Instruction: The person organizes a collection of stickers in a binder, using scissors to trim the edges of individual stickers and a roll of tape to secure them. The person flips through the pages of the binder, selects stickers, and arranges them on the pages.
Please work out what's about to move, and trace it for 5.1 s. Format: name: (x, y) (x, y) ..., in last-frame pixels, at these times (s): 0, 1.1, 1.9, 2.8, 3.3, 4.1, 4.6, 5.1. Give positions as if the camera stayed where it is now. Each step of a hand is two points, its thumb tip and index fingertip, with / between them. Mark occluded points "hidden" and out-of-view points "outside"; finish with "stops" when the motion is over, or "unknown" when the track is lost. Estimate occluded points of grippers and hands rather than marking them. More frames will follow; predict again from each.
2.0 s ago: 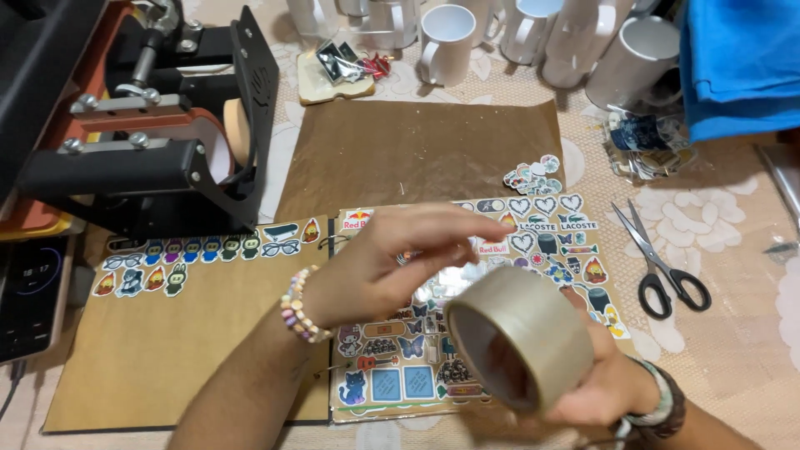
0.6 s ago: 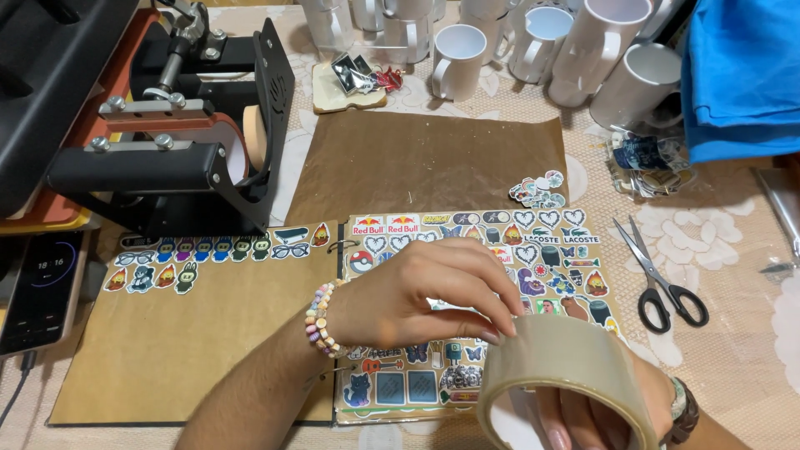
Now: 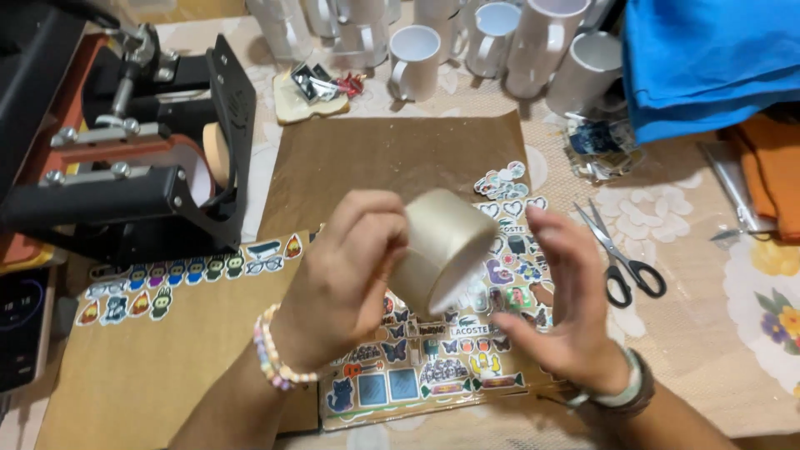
roll of clear packing tape: (442, 252) (444, 280) (456, 282) (449, 279) stops
black-handled scissors: (616, 256) (616, 256) (609, 260) (511, 223) (499, 223) (594, 268) (554, 246) (550, 247)
left hand: (391, 250)/(407, 235) (437, 235)/(424, 238) (465, 237)/(444, 231) (455, 222)/(443, 224) (459, 228)/(442, 204) (462, 209)/(462, 222) (455, 208)/(461, 226) (463, 209)/(466, 225)
right hand: (490, 324)/(529, 238) (431, 298)/(449, 322) (626, 290)/(620, 252) (484, 243)/(510, 226) (482, 244)/(495, 231) (587, 319)/(587, 271) (555, 286)/(552, 243) (550, 275)/(546, 247)

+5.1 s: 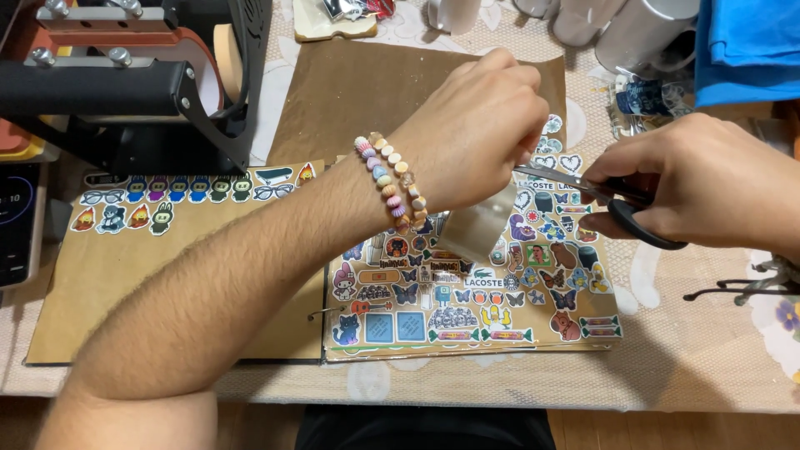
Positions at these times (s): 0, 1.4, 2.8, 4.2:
black-handled scissors: (602, 193) (584, 188) (581, 187) (597, 201)
left hand: (515, 140)/(516, 158) (347, 384)/(383, 362) (418, 131)/(397, 102) (528, 169)/(512, 166)
right hand: (591, 225)/(591, 196) (588, 205)/(591, 185) (598, 197)/(595, 187) (586, 247)/(609, 211)

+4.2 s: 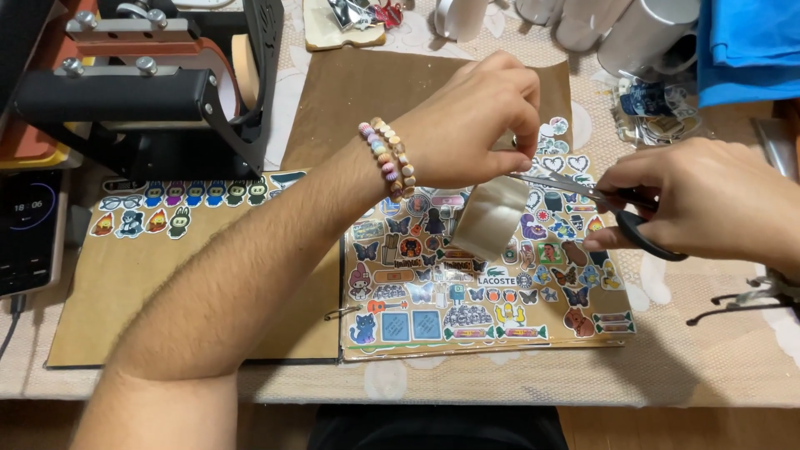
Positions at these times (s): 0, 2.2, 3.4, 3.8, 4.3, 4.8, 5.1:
black-handled scissors: (602, 199) (589, 189) (648, 199) (590, 191) (586, 193) (581, 196) (577, 193)
left hand: (535, 170)/(519, 167) (270, 57)/(244, 13) (519, 170)/(508, 168) (519, 170)/(506, 174) (518, 164)/(506, 172) (353, 155)/(342, 151) (193, 117)/(160, 129)
right hand: (592, 246)/(613, 211) (585, 231)/(594, 198) (633, 249)/(650, 208) (585, 241)/(589, 196) (585, 239)/(586, 195) (585, 233)/(585, 195) (583, 230)/(586, 194)

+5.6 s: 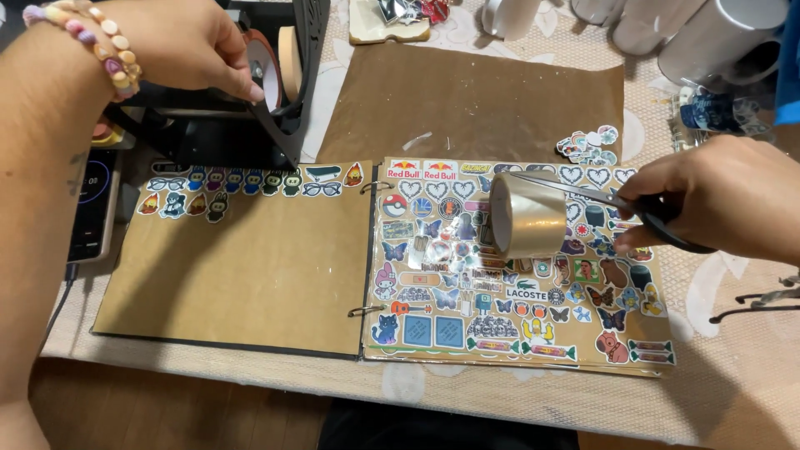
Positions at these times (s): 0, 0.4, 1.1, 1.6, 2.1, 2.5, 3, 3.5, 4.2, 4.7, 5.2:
roll of clear packing tape: (528, 215) (528, 215) (528, 215) (531, 223) (527, 214) (531, 202) (504, 240) (504, 241) (506, 237) stops
black-handled scissors: (619, 202) (618, 202) (620, 196) (624, 179) (607, 212) (586, 194) (588, 212) (650, 230) (643, 212) (642, 211) (636, 211)
left hand: (260, 99)/(225, 99) (257, 98)/(219, 90) (518, 209)/(516, 155) (548, 187)/(543, 182) (549, 173)/(535, 178) (563, 141)/(558, 148) (560, 172)/(545, 183) (548, 159)/(537, 177) (556, 158)/(543, 168) (560, 148)/(545, 158) (285, 163)/(278, 164)
right hand: (623, 244)/(628, 209) (622, 243)/(630, 207) (618, 224)/(642, 206) (672, 152)/(673, 181) (548, 254)/(578, 224) (522, 224)/(570, 221) (532, 260)/(564, 245) (631, 300)/(658, 247) (614, 269)/(638, 226) (621, 266)/(641, 219) (619, 263)/(640, 222)

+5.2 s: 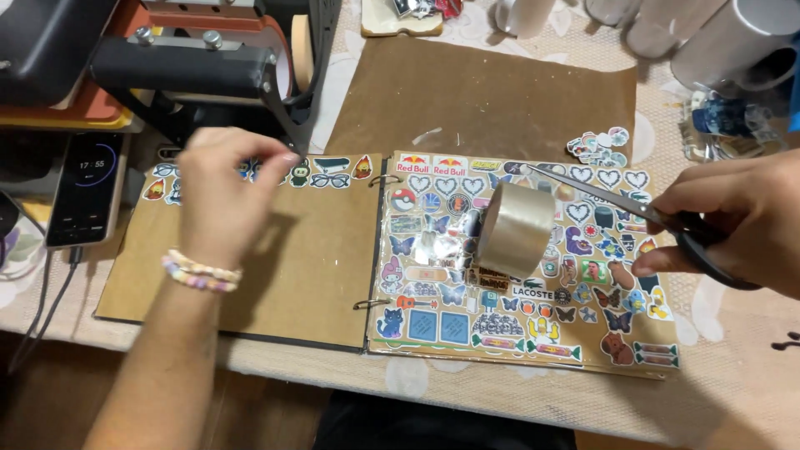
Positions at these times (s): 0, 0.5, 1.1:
left hand: (298, 154)/(291, 155) (271, 116)/(255, 128) (269, 109)/(250, 120)

